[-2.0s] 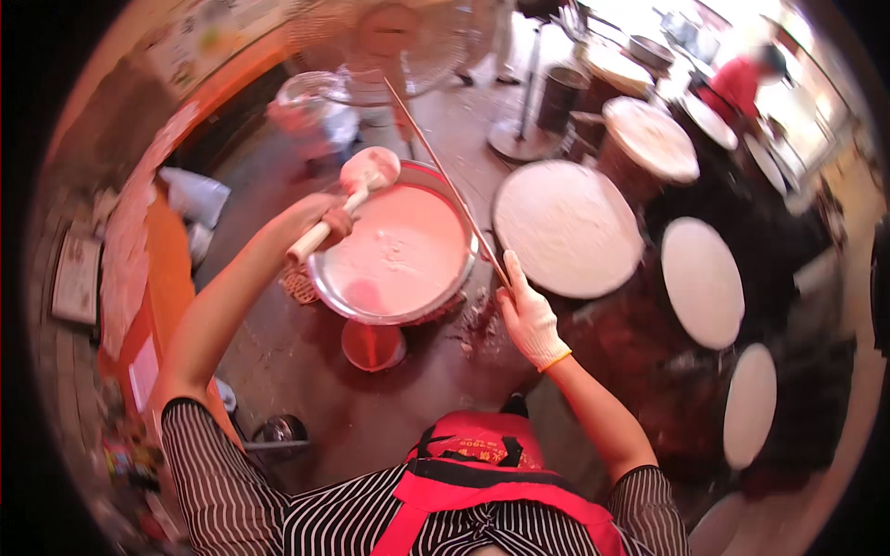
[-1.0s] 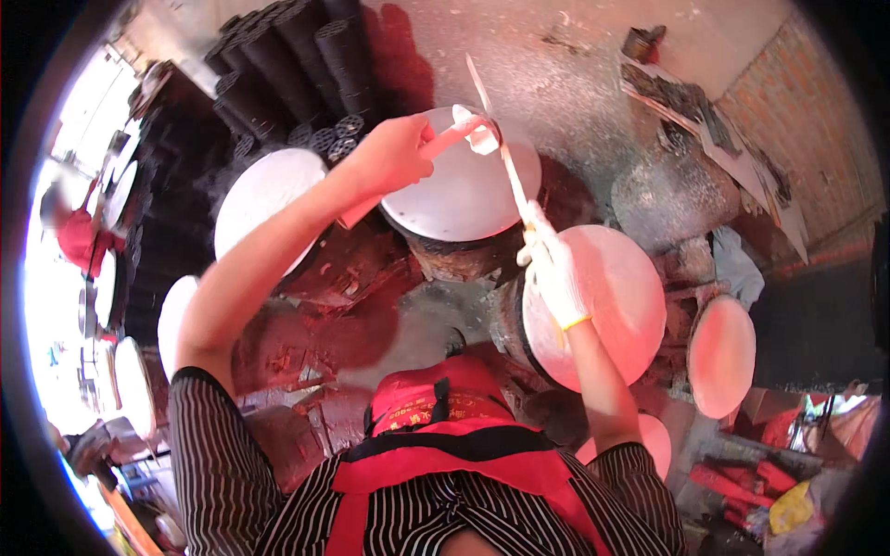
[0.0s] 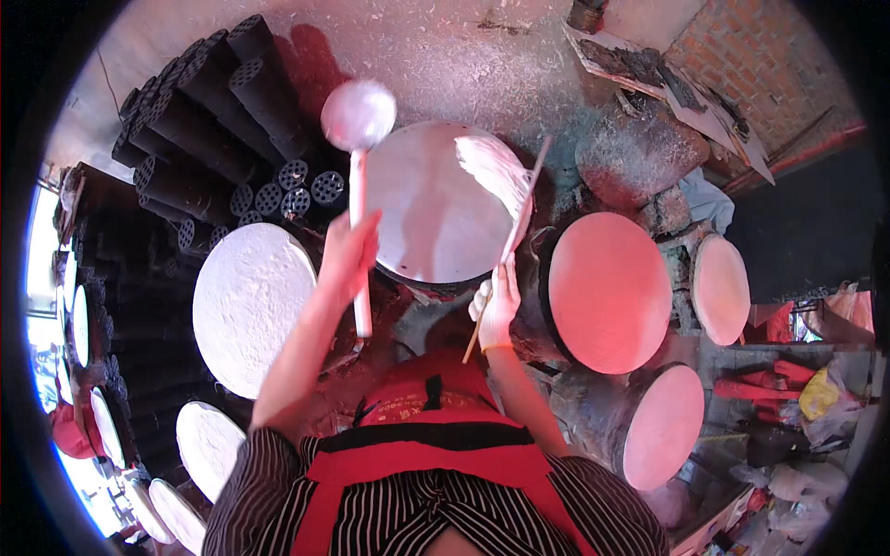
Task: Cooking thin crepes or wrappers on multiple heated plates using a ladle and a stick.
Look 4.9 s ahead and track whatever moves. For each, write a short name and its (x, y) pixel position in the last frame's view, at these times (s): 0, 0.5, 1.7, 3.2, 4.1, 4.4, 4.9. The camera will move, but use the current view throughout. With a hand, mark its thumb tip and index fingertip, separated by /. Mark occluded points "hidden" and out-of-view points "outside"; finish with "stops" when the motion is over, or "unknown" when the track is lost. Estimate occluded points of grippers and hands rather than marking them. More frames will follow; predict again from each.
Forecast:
metal ladle with pale handle: (359, 202) (323, 309) (347, 355) (342, 386) (327, 433) (341, 424) (380, 397)
long flat wooden spreading stick: (509, 247) (463, 208) (431, 210) (510, 276) (456, 271) (411, 285) (450, 285)
left hand: (379, 210)/(372, 221) (347, 323)/(343, 333) (373, 360)/(377, 359) (364, 399)/(363, 392) (352, 445)/(351, 438) (366, 439)/(369, 435) (404, 409)/(405, 404)
right hand: (500, 263)/(507, 249) (466, 206)/(473, 191) (477, 231)/(466, 218) (549, 338)/(536, 328) (453, 283)/(452, 273) (421, 302)/(416, 290) (471, 309)/(462, 298)

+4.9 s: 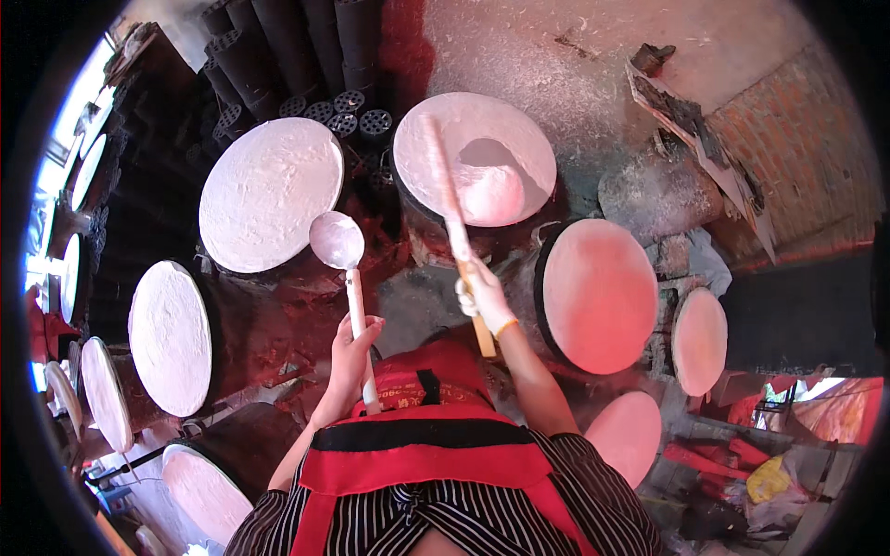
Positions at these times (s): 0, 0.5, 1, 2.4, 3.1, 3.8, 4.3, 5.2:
metal ladle with pale handle: (356, 306) (383, 298) (365, 272) (419, 197) (363, 266) (295, 498) outside outside
long flat wooden spreading stick: (458, 234) (508, 206) (480, 196) (472, 257) (486, 222) (223, 335) (214, 499) hidden
thin round crepe: (206, 492) (206, 492) (206, 492) (206, 492) (206, 492) (206, 492) (216, 499) (86, 430)
left hand: (375, 326)/(377, 323) (406, 318)/(405, 316) (379, 285)/(376, 286) (423, 200)/(424, 205) (376, 263)/(375, 267) (294, 493)/(297, 492) outside outside
right hand: (469, 260)/(463, 251) (506, 212)/(504, 202) (481, 212)/(481, 204) (464, 279)/(473, 267) (494, 271)/(497, 249) (301, 340)/(299, 333) (210, 476)/(210, 471) unknown

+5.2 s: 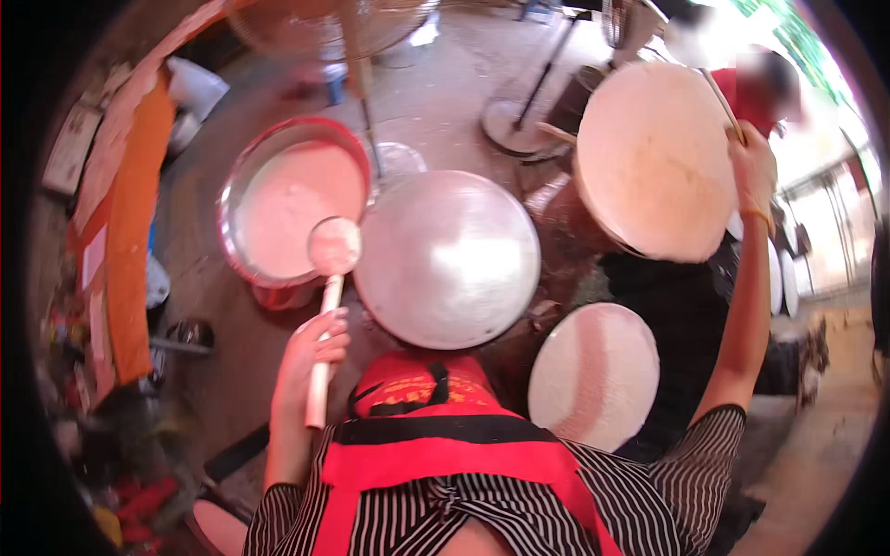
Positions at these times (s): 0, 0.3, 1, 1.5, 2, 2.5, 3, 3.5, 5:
metal ladle with pale handle: (328, 314) (339, 314) (274, 298) (262, 222) (295, 227) (174, 127) (209, 134) (375, 156) (292, 254)
long flat wooden spreading stick: (723, 108) (580, 147) (522, 146) (301, 205) (308, 231) (265, 130) (293, 151) (413, 158) (458, 331)
thin round crepe: (658, 160) (654, 174) (632, 187) stops
left hand: (331, 311)/(343, 310) (333, 312)/(349, 311) (262, 294)/(285, 294) (266, 228)/(275, 219) (301, 224)/(303, 222) (169, 110)/(185, 106) (215, 125)/(214, 137) (363, 167)/(378, 143) (303, 268)/(297, 268)
right hand: (731, 129)/(731, 132) (665, 170)/(666, 170) (575, 228)/(580, 224) (324, 284)/(323, 254) (313, 304)/(320, 275) (297, 255)/(283, 214) (316, 250)/(317, 215) (419, 273)/(433, 234) (431, 342)/(450, 337)

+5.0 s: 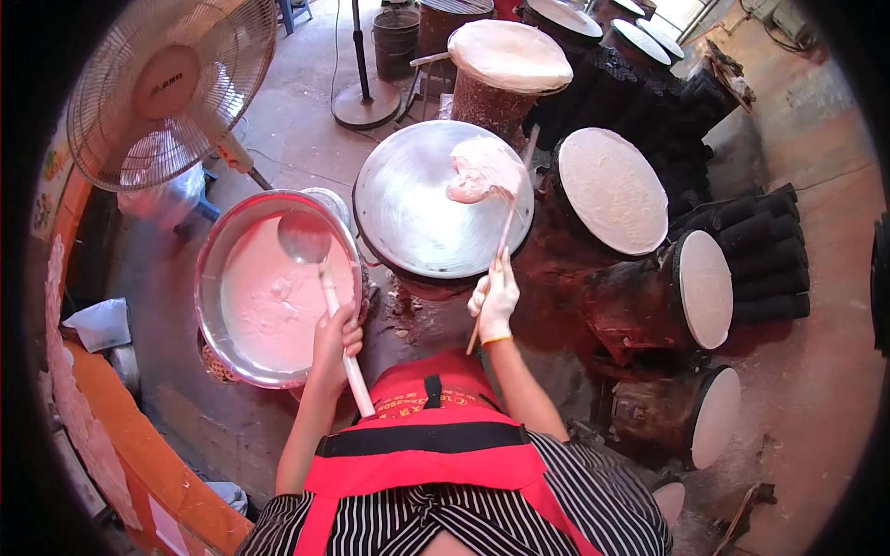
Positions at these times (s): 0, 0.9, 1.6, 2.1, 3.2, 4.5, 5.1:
metal ladle with pale handle: (332, 306) (330, 342) (367, 358) (393, 396) (326, 406) (350, 410) (406, 390)
long flat wooden spreading stick: (505, 236) (455, 216) (451, 210) (460, 210) (427, 254) (479, 269) (512, 227)
left hand: (353, 306)/(347, 313) (351, 345)/(349, 345) (386, 352)/(386, 352) (409, 386)/(408, 385) (341, 406)/(343, 400) (368, 411)/(367, 401) (425, 385)/(423, 384)
right hand: (496, 262)/(502, 248) (465, 229)/(464, 217) (507, 240)/(489, 234) (522, 216)/(502, 216) (428, 297)/(408, 294) (487, 288)/(479, 290) (514, 237)/(503, 231)

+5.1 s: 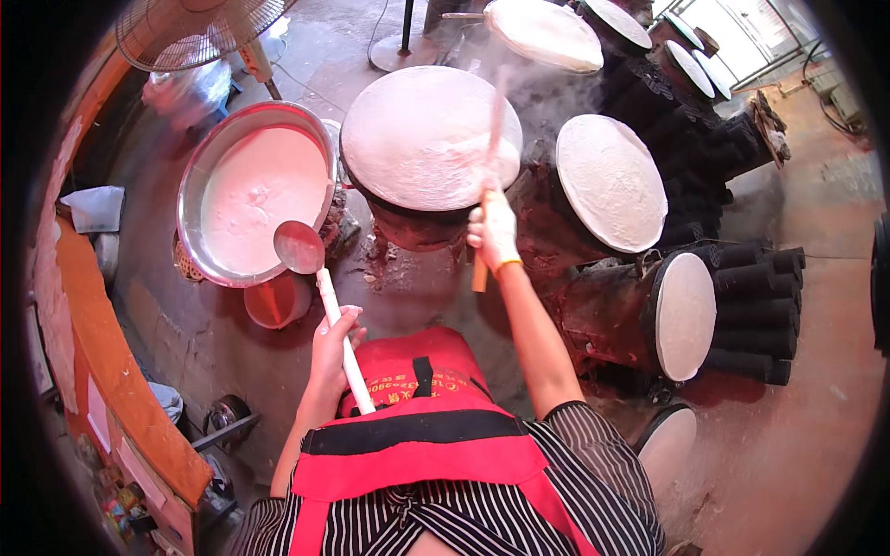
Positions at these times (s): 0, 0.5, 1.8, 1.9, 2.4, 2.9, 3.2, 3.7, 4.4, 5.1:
metal ladle with pale handle: (332, 309) (337, 275) (341, 222) (330, 228) (307, 276) (463, 203) (474, 202) (465, 258) (440, 299) (521, 247)
long flat wooden spreading stick: (491, 181) (436, 195) (485, 217) (442, 220) (417, 245) (535, 210) (516, 218) (550, 234) (492, 247) (571, 181)
left hand: (351, 309)/(352, 309) (348, 280)/(347, 286) (350, 215)/(357, 222) (339, 223)/(343, 230) (318, 275)/(313, 276) (473, 197)/(473, 199) (482, 195)/(478, 198) (471, 246)/(478, 251) (450, 298)/(450, 300) (521, 240)/(532, 242)
right hand: (489, 190)/(481, 184) (438, 228)/(436, 211) (468, 255)/(470, 241) (446, 268)/(462, 246) (435, 311)/(445, 287) (556, 257)/(546, 239) (533, 264)/(527, 243) (577, 298)/(579, 273) (521, 323)/(518, 291) (617, 203)/(616, 203)

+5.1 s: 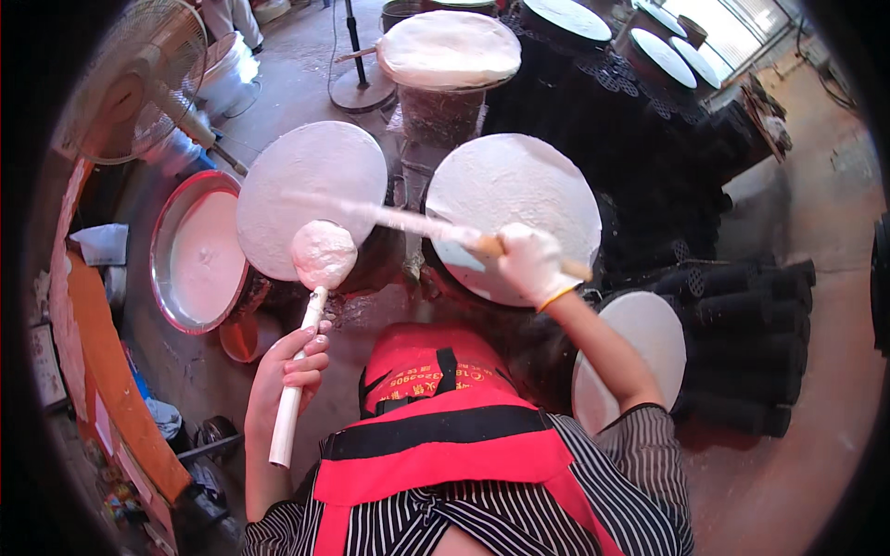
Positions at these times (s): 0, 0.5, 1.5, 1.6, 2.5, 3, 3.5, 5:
metal ladle with pale handle: (306, 334) (288, 222) (302, 176) (342, 176) (549, 179) (366, 238) (334, 291) (363, 367)
long flat wooden spreading stick: (438, 229) outside (558, 116) (569, 133) (563, 259) (544, 259) (558, 278) (510, 241)
thin round crepe: (513, 215) (507, 14) (449, 48) stops
left hand: (305, 327)/(322, 326) (290, 219)/(302, 219) (307, 176)/(316, 178) (350, 171)/(359, 174) (541, 189)/(547, 176) (377, 250)/(372, 246) (350, 292)/(343, 302) (379, 364)/(382, 361)
right hand: (503, 248)/(504, 247) outside (557, 142)/(544, 146) (568, 208)/(567, 190) (549, 277)/(558, 264) (534, 270)/(543, 262) (547, 289)/(559, 279) (565, 277)/(552, 264)

